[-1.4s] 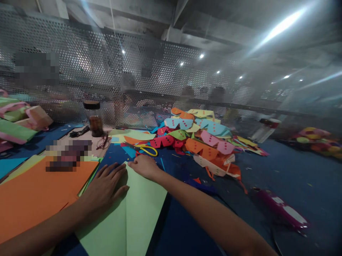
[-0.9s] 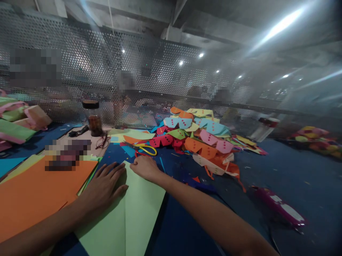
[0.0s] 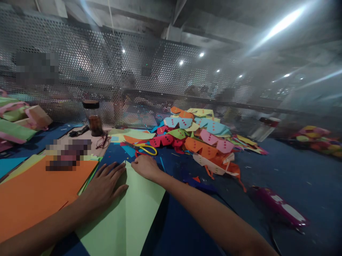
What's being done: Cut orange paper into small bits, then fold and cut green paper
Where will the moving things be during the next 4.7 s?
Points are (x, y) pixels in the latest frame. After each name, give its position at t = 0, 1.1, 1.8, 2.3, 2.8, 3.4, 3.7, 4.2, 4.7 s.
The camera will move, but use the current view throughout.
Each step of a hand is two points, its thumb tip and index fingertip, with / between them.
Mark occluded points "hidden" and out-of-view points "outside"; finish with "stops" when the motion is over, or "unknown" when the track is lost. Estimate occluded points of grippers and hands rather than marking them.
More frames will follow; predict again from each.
left hand: (126, 185)/(126, 169) (126, 187)/(126, 170) (123, 193)/(125, 174) (123, 193)/(125, 174) (123, 193)/(124, 174) (123, 193)/(124, 174) (123, 193)/(125, 173) (123, 193)/(124, 174) (123, 194)/(126, 176)
right hand: (134, 163)/(134, 167) (135, 166)/(140, 173) (140, 170)/(143, 176) (140, 170)/(144, 177) (140, 170)/(144, 177) (138, 170)/(145, 177) (139, 170)/(145, 177) (139, 170)/(144, 177) (138, 167)/(143, 174)

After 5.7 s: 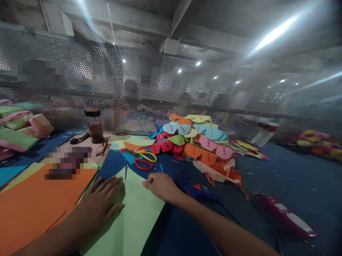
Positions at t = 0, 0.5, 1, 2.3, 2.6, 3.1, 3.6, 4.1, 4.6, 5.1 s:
light green creased paper sheet: (126, 210) (126, 210) (125, 208) (125, 209) (125, 209) (125, 209) (124, 205) (125, 205) (125, 205) (126, 203)
left hand: (122, 204)/(126, 184) (121, 205)/(125, 184) (121, 206)/(127, 187) (122, 207)/(127, 188) (122, 207)/(127, 188) (122, 206)/(127, 187) (123, 207)/(127, 189) (122, 207)/(127, 187) (123, 208)/(127, 189) (123, 209)/(128, 191)
right hand: (144, 182)/(148, 188) (144, 182)/(150, 188) (144, 181)/(151, 187) (145, 184)/(152, 188) (145, 184)/(151, 188) (144, 184)/(151, 186) (144, 181)/(152, 185) (147, 185)/(156, 190) (148, 186)/(155, 189) (148, 180)/(158, 186)

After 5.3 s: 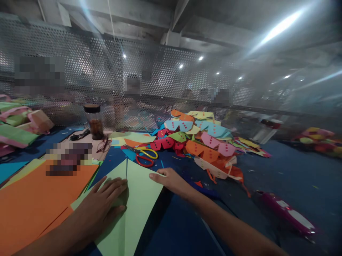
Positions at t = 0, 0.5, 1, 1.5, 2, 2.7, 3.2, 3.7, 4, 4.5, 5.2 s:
left hand: (124, 205)/(130, 187) (125, 209)/(131, 187) (126, 210)/(131, 189) (125, 212)/(131, 190) (125, 216)/(130, 191) (125, 217)/(130, 191) (123, 217)/(130, 192) stops
right hand: (150, 174)/(160, 183) (147, 185)/(150, 194) (150, 192)/(155, 199) (149, 189)/(159, 199) (149, 190)/(157, 200) (150, 192)/(160, 201) (150, 192)/(159, 203) (147, 190)/(148, 191) (149, 193)/(152, 197) (150, 193)/(154, 198) (149, 192)/(152, 196)

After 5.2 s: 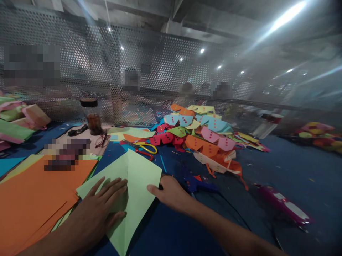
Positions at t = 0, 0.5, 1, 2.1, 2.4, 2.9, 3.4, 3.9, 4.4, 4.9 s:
left hand: (125, 212)/(130, 189) (125, 212)/(131, 188) (126, 212)/(130, 189) (126, 212)/(130, 188) (125, 212)/(130, 189) (123, 211)/(131, 189) (116, 207)/(130, 194) (119, 207)/(131, 195) (117, 210)/(131, 203) (119, 211)/(131, 204)
right hand: (149, 186)/(152, 190) (149, 186)/(154, 194) (150, 186)/(155, 194) (150, 186)/(156, 199) (150, 186)/(157, 200) (150, 184)/(159, 195) (148, 188)/(155, 194) (149, 187)/(155, 194) (147, 192)/(154, 197) (148, 192)/(149, 194)

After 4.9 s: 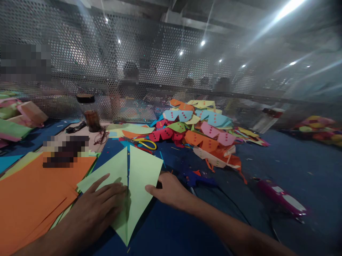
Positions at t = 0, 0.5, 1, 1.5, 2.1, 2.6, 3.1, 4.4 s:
left hand: (119, 206)/(131, 199) (118, 208)/(131, 205) (118, 208)/(128, 207) (119, 211)/(130, 211) (121, 215)/(132, 216) (121, 215)/(132, 218) (119, 221)/(134, 224) (120, 227)/(132, 230)
right hand: (147, 187)/(149, 189) (144, 189)/(153, 194) (146, 189)/(149, 192) (145, 191)/(152, 194) (145, 190)/(148, 192) (146, 194)/(145, 193) (143, 195)/(144, 192) (142, 203)/(151, 207)

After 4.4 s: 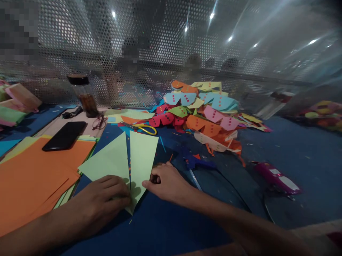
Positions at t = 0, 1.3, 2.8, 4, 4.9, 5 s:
light green creased paper sheet: (129, 167) (129, 164) (127, 167) (119, 153) (114, 135) (114, 133)
scissors with red and yellow handles: (141, 127) (141, 127) (140, 127) (138, 121) (145, 140) (142, 144)
left hand: (123, 203)/(134, 206) (126, 204)/(136, 201) (112, 184)/(125, 185) (108, 156)/(107, 161) (107, 118)/(106, 124) (107, 115)/(105, 121)
right hand: (143, 183)/(152, 187) (145, 180)/(156, 187) (146, 130)/(146, 130) (146, 130)/(147, 125) (147, 165)/(142, 164) (146, 168)/(145, 168)

